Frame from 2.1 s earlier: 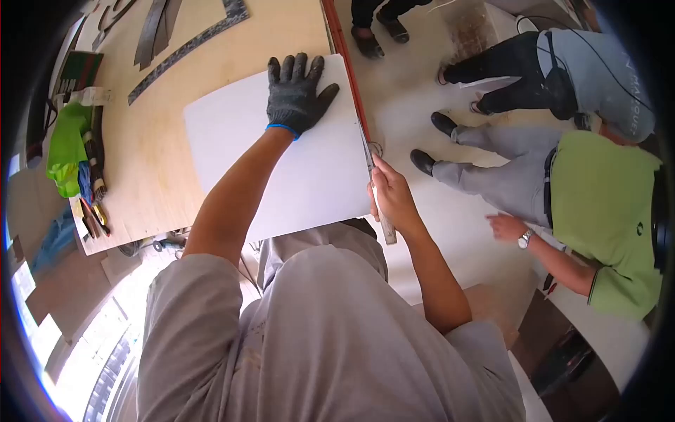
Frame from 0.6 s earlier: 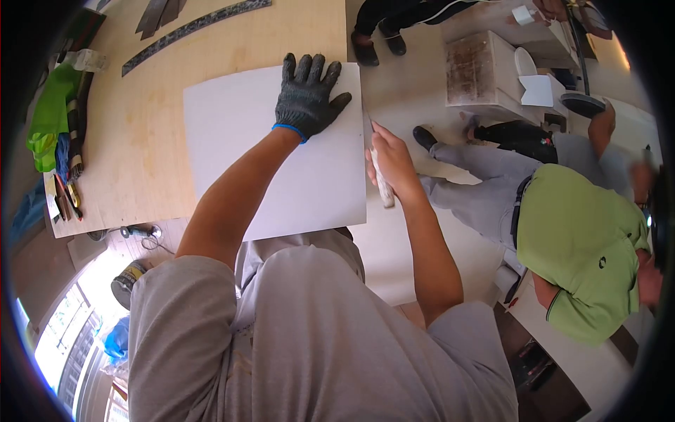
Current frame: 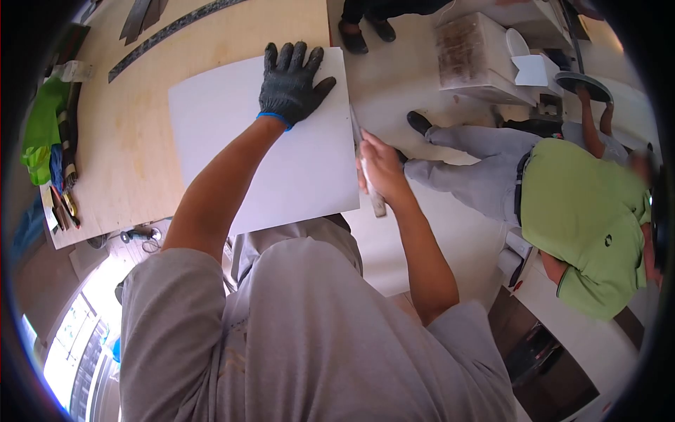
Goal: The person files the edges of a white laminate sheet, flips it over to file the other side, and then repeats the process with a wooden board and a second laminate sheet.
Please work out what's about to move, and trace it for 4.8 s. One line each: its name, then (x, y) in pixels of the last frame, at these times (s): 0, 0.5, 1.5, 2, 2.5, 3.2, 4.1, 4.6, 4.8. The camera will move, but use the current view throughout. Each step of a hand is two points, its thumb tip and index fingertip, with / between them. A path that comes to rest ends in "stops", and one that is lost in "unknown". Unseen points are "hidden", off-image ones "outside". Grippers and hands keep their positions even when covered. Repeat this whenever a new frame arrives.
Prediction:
white laminated wooden board: (268, 139) (268, 140) (264, 141) (264, 140) (263, 153) (258, 158) (267, 149) (255, 128) (246, 124)
metal file with white handle: (363, 155) (359, 155) (365, 200) (371, 180) (380, 210) (385, 292) outside (458, 414) (339, 259)
left hand: (329, 78)/(318, 48) (330, 79)/(319, 48) (331, 80)/(315, 49) (352, 143)/(349, 111) (338, 198)/(332, 152) (241, 230)/(243, 194) (258, 220)/(249, 184) (250, 205)/(239, 162) (248, 211)/(237, 166)
right hand: (366, 143)/(360, 132) (356, 142)/(353, 130) (362, 191)/(353, 184) (360, 183)/(362, 176) (358, 220)/(365, 212) (368, 291)/(362, 278) (482, 418)/(463, 419) (452, 414)/(407, 406) (306, 279)/(283, 264)

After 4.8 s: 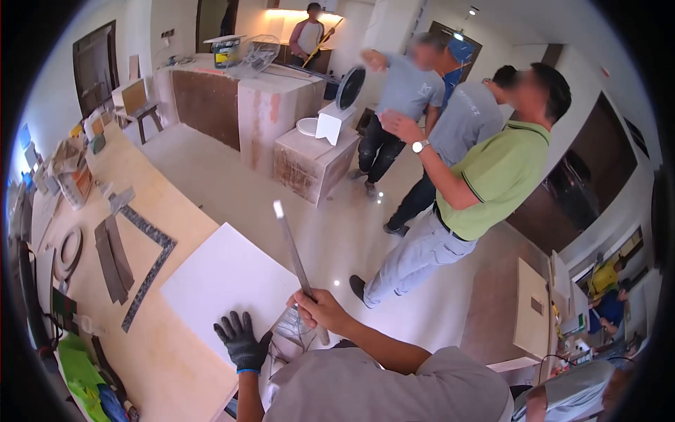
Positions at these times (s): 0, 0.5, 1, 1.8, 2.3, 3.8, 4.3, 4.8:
metal file with white handle: (301, 272) (322, 230) (330, 237) (287, 267) (292, 260) (307, 288) (311, 286) (316, 287)
left hand: (270, 335)/(243, 316) (270, 335)/(244, 314) (270, 334)/(244, 315) (207, 338)/(180, 335) (198, 330)/(202, 339) (187, 326)/(190, 328) (188, 317)/(187, 321) (190, 319)/(183, 325)
right hand: (298, 293)/(290, 307) (330, 237)/(297, 254) (314, 255)/(306, 260) (295, 281)/(294, 274) (291, 276)/(297, 278) (314, 316)/(314, 314) (310, 306)/(305, 296) (311, 300)/(304, 299)

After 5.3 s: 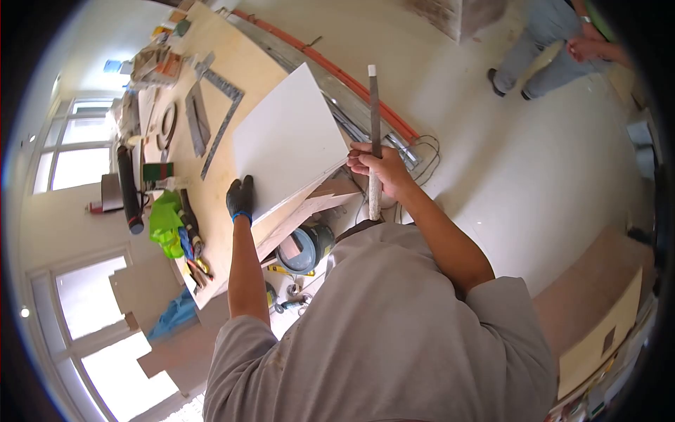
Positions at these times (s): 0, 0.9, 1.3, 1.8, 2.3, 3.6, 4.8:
white laminated wooden board: (288, 140) (302, 153) (309, 154) (284, 164) (238, 142) (150, 132) (223, 159)
metal file with white handle: (376, 140) (399, 153) (399, 128) (371, 116) (315, 72) (343, 33) (161, 118)
left hand: (249, 177)/(245, 185) (268, 199)/(264, 197) (278, 239)/(292, 239) (268, 214)/(280, 204) (196, 177)/(216, 169) (159, 211)/(154, 206) (202, 213)/(210, 185)
right hand: (360, 157)/(352, 148) (386, 161)/(379, 157) (387, 136)/(384, 135) (366, 128)/(369, 128) (301, 70)/(309, 85) (320, 43)/(323, 27) (177, 171)/(161, 154)

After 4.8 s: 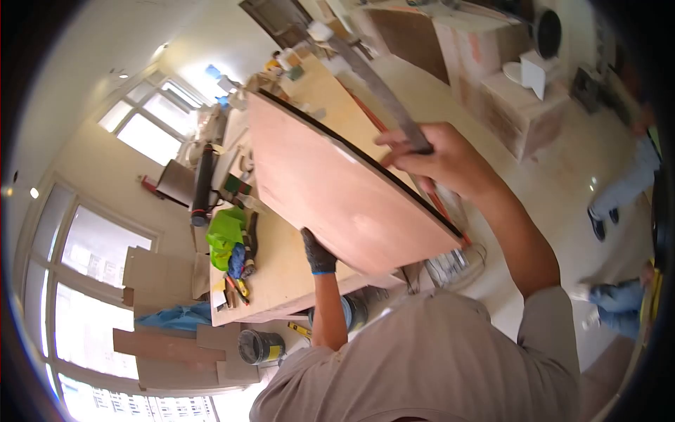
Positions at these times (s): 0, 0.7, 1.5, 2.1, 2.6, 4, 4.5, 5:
white laminated wooden board: (337, 195) (338, 208) (331, 172) (345, 175) (332, 175) (351, 183) (352, 142) (361, 144)
metal file with white handle: (406, 124) (383, 137) (350, 119) (355, 118) (334, 120) (238, 118) (385, 35) (421, 53)
left hand: (301, 230)/(313, 213) (305, 237)/(319, 220) (318, 215)/(339, 202) (332, 214)/(357, 218) (329, 213)/(353, 207) (375, 220)/(402, 217) (328, 193)/(351, 181) (338, 195)/(361, 186)
right hand: (400, 161)/(380, 146) (382, 191)/(372, 168) (338, 141)/(325, 131) (345, 129)/(334, 125) (332, 163)/(322, 142) (253, 151)/(244, 129) (373, 86)/(356, 67) (369, 100)/(382, 91)

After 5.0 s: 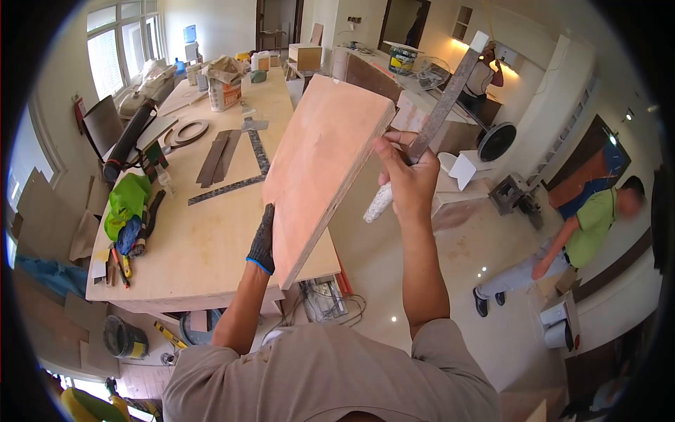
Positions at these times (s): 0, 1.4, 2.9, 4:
white laminated wooden board: (325, 169) (313, 177) (313, 192) (294, 240)
metal file with white handle: (430, 129) (415, 162) (382, 232) (370, 262)
left hand: (271, 206)/(292, 206) (258, 208)/(273, 205) (287, 221)/(291, 199) (290, 276)/(304, 260)
right hand: (376, 140)/(382, 138) (395, 148)/(391, 150) (387, 220)/(367, 224) (362, 262)/(361, 263)

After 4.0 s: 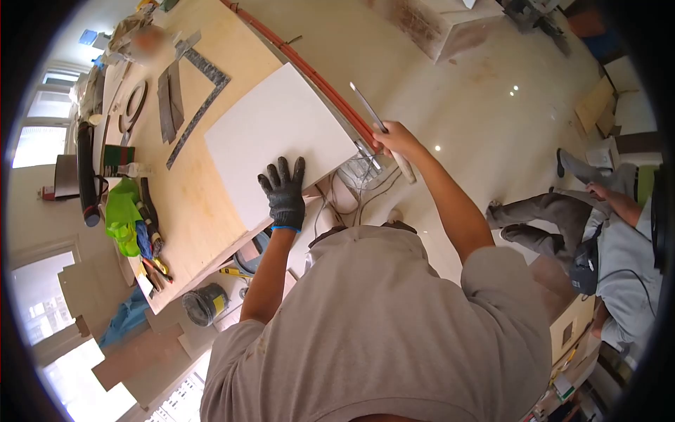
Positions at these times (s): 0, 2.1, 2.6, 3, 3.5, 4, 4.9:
metal file with white handle: (383, 129) hidden hidden hidden (541, 210) (561, 214) (502, 170)

